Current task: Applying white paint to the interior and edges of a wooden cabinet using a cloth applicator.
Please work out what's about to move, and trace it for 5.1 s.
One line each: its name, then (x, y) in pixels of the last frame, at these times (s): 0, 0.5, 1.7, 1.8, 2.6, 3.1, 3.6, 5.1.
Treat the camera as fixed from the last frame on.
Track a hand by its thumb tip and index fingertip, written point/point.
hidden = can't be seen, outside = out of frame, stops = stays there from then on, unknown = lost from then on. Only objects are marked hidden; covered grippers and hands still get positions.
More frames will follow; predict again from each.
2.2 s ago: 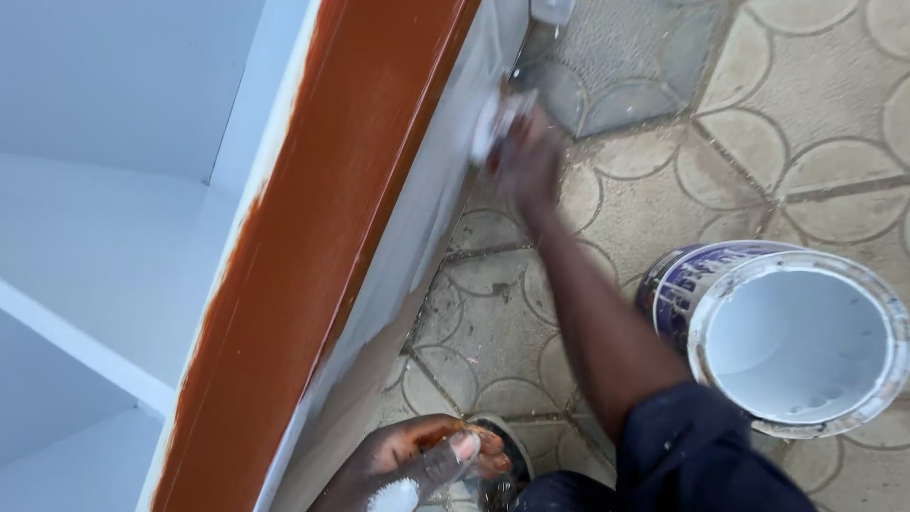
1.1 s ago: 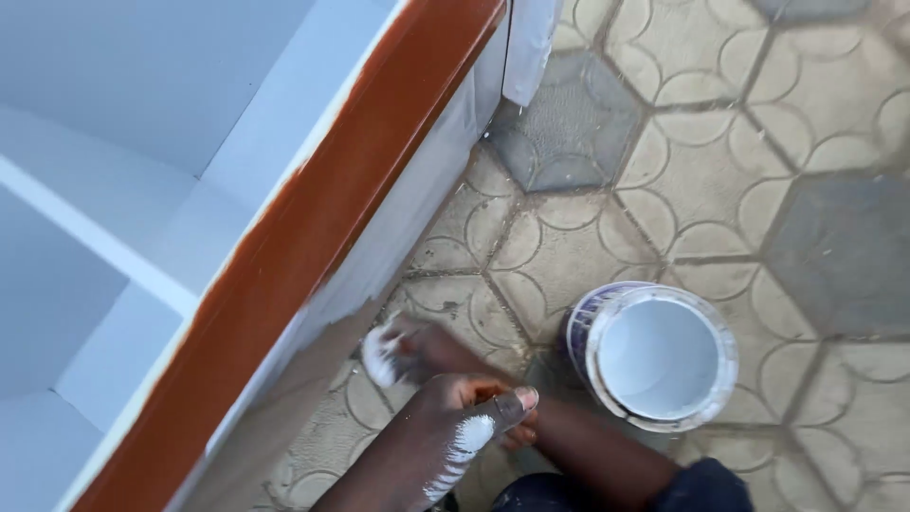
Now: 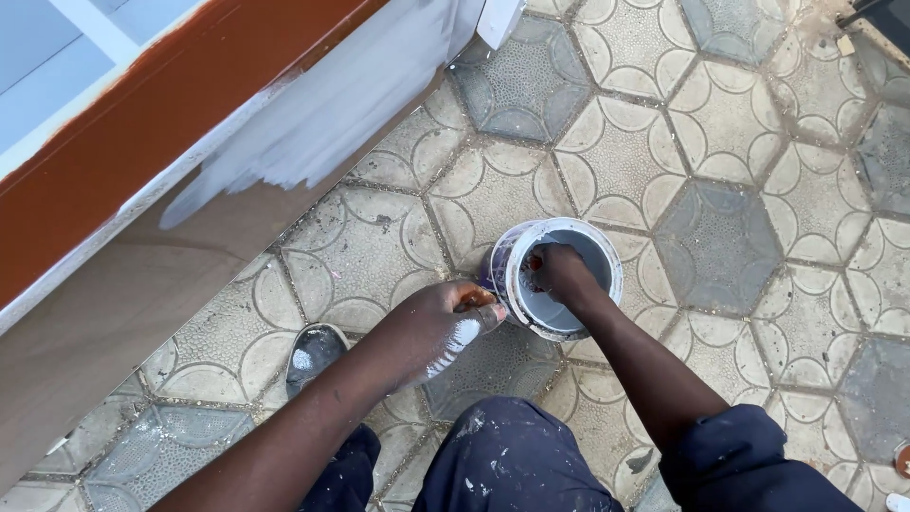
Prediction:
paint applicator pad with orange cloth handle: (535, 265) (558, 298) (357, 165) (331, 188) (414, 109) (439, 90) (412, 110) (346, 173)
left hand: (499, 311)/(489, 311) (495, 309)/(493, 309) (316, 232)/(339, 239) (309, 226)/(331, 232) (306, 238)/(331, 246) (284, 253)/(309, 263) (279, 264)/(304, 268) (254, 275)/(274, 302)
right hand: (536, 281)/(537, 258) (553, 292)/(547, 284) (366, 167)/(359, 170) (356, 182)/(347, 182) (432, 113)/(418, 108) (450, 98)/(448, 77) (430, 113)/(420, 103) (338, 180)/(338, 177)

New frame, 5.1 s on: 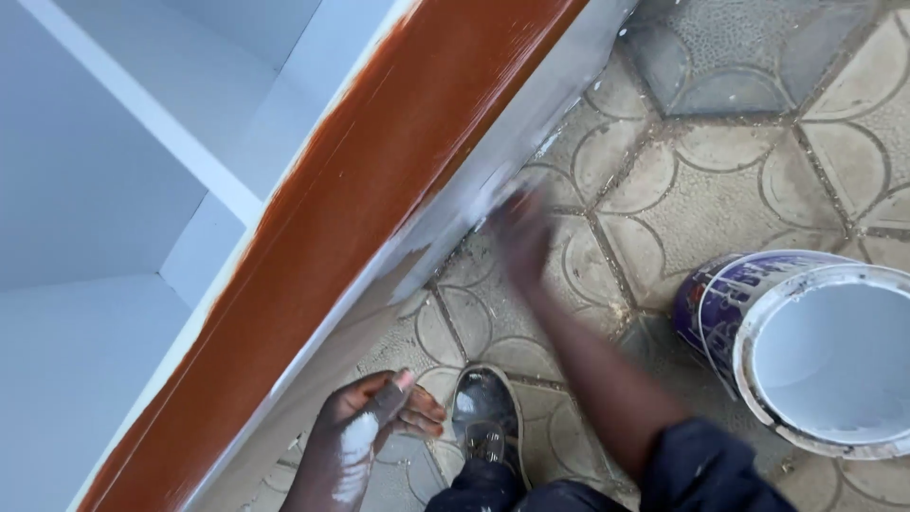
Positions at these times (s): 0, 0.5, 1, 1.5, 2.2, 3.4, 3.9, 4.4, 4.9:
paint applicator pad with orange cloth handle: (495, 202) (471, 327) (646, 398) outside hidden hidden hidden hidden outside
left hand: (409, 370)/(432, 395) (511, 357)/(500, 411) (603, 387)/(608, 428) outside unknown
right hand: (486, 211)/(486, 209) (468, 336)/(477, 330) (645, 381)/(695, 387) outside/(852, 472) unknown

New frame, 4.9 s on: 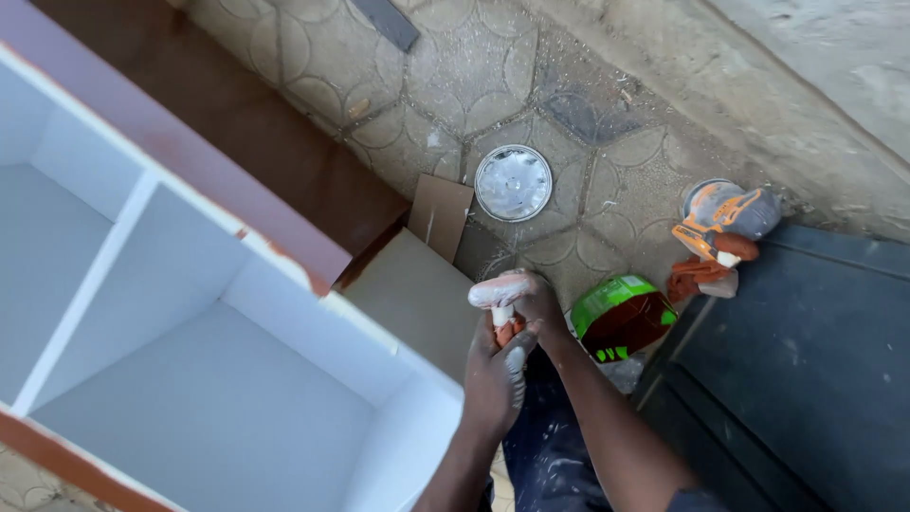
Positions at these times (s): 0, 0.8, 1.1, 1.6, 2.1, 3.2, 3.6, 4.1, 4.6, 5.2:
paint applicator pad with orange cloth handle: (502, 306) (487, 284) (485, 267) (448, 223) (393, 210) (429, 169) outside outside outside outside
small black wooden block: outside outside outside outside outside (428, 29) (280, 476) outside outside outside
small paint-soaked rag: (532, 334) (463, 187) (472, 192) (544, 243) (487, 164) (451, 90) outside outside outside hidden
left hand: (532, 333)/(528, 313) (511, 284)/(507, 275) (508, 267)/(510, 263) (483, 226)/(485, 224) (406, 210)/(419, 188) (438, 200)/(431, 183) outside outside outside outside
right hand: (519, 311)/(521, 300) (458, 212)/(459, 186) (462, 220)/(466, 193) (539, 235)/(546, 239) (473, 161)/(482, 160) (471, 27)/(451, 71) (328, 476)/(288, 491) outside outside (297, 451)/(300, 452)

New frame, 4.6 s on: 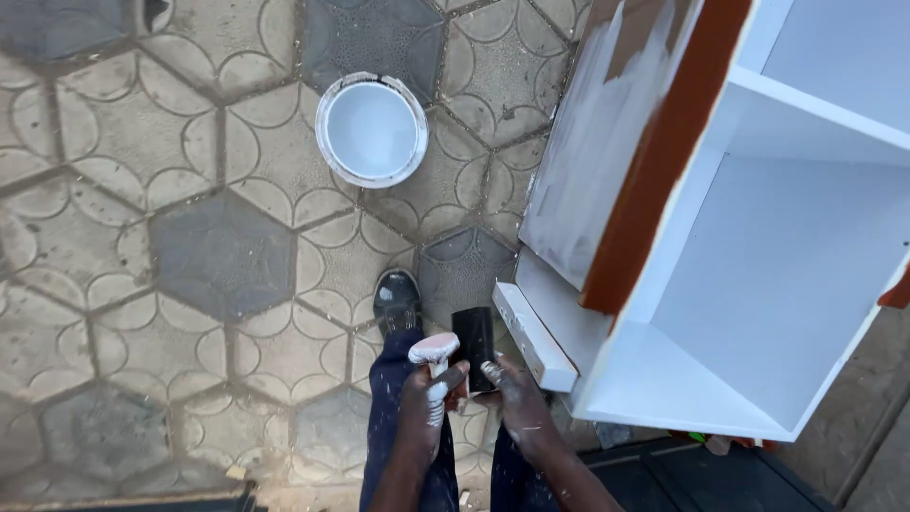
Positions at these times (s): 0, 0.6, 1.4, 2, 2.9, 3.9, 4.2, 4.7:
paint applicator pad with orange cloth handle: (437, 358) (405, 308) (445, 299) (476, 283) (450, 285) (437, 190) (438, 152) (446, 95)
purple and white paint bucket: (371, 129) (371, 129) (371, 129) (371, 129) (371, 129) (371, 129) (381, 123) (417, 38)
small black wooden block: (473, 348) (417, 297) (452, 284) (488, 272) (503, 268) stops
white and brown wooden cabinet: (768, 185) (768, 185) (664, 156) (667, 143) (693, 152) stops
left hand: (465, 365)/(461, 373) (422, 317)/(420, 318) (455, 308)/(453, 304) (482, 293)/(483, 290) (464, 285)/(464, 284) (323, 133)/(303, 117) (362, 65)/(340, 73) outside
right hand: (494, 371)/(488, 352) (494, 261)/(483, 262) (506, 277)/(502, 270) (514, 283)/(513, 282) (507, 278)/(506, 277) (428, 182)/(429, 180) (441, 148)/(421, 147) (451, 87)/(436, 80)

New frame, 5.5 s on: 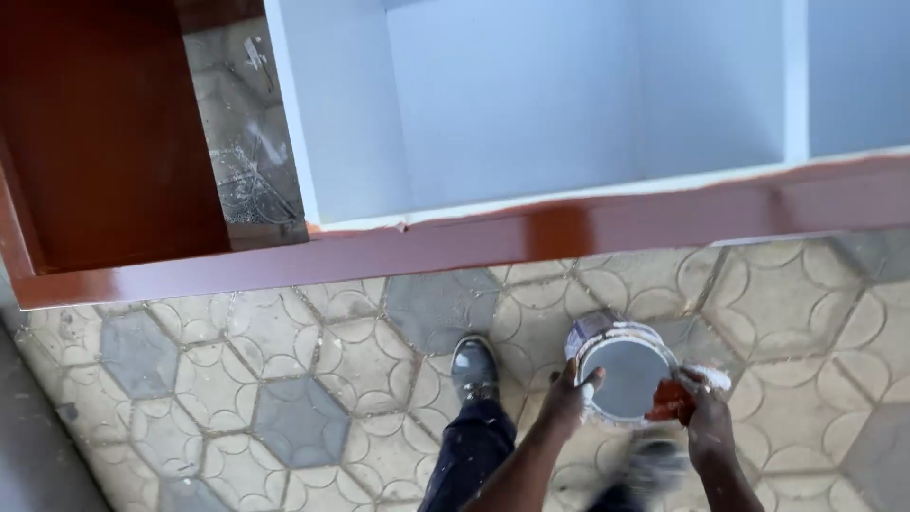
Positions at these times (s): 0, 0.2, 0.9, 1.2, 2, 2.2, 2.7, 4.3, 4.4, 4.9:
paint applicator pad with orange cloth handle: (688, 388) (652, 397) (595, 420) (597, 365) (588, 378) (582, 383) (576, 394) (498, 181) (702, 171) (497, 248)
purple and white paint bucket: (621, 368) (592, 373) stops
left hand: (599, 371)/(587, 363) (569, 378)/(556, 366) (543, 511)/(544, 486) (541, 463)/(543, 449) (534, 446)/(537, 440) (532, 446)/(533, 440) (560, 500)/(561, 480) (459, 365)/(475, 348) (442, 336)/(452, 327) (431, 332)/(463, 323)
right hand: (686, 376)/(671, 371) (647, 387)/(630, 389) (592, 414)/(602, 410) (592, 367)/(593, 364) (602, 378)/(598, 376) (584, 380)/(590, 373) (587, 373)/(581, 363) (518, 210)/(522, 211) (672, 199)/(661, 200) (514, 245)/(538, 244)

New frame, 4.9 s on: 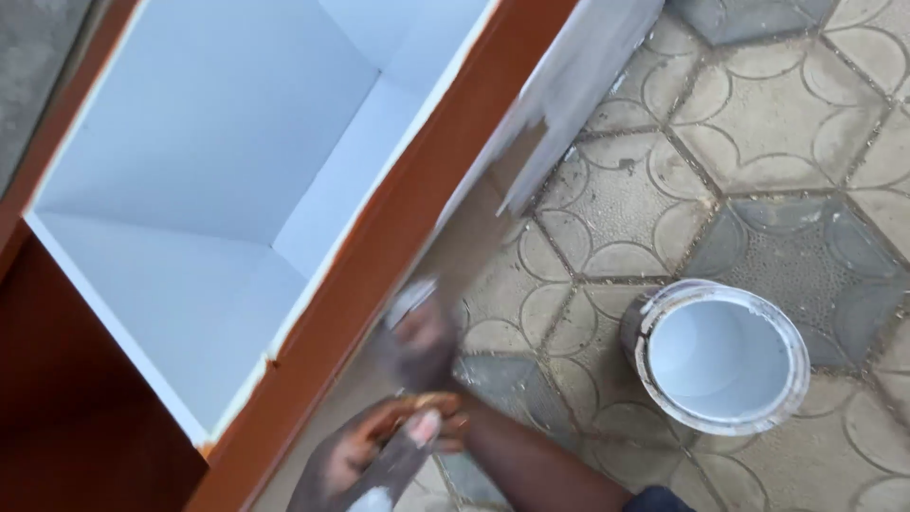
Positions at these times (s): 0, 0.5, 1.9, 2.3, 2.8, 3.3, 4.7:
paint applicator pad with orange cloth handle: (412, 304) (477, 218) hidden (696, 373) (509, 288) (537, 152) hidden
left hand: (411, 457)/(446, 413) (484, 450)/(505, 435) outside/(563, 466) outside/(567, 469) (494, 417)/(516, 395) (455, 391)/(467, 383) (319, 314)/(355, 316)
right hand: (420, 284)/(452, 265) (562, 104)/(551, 116) (661, 338)/(674, 342) (684, 361)/(674, 361) (504, 289)/(510, 270) (533, 170)/(531, 166) (386, 323)/(383, 321)

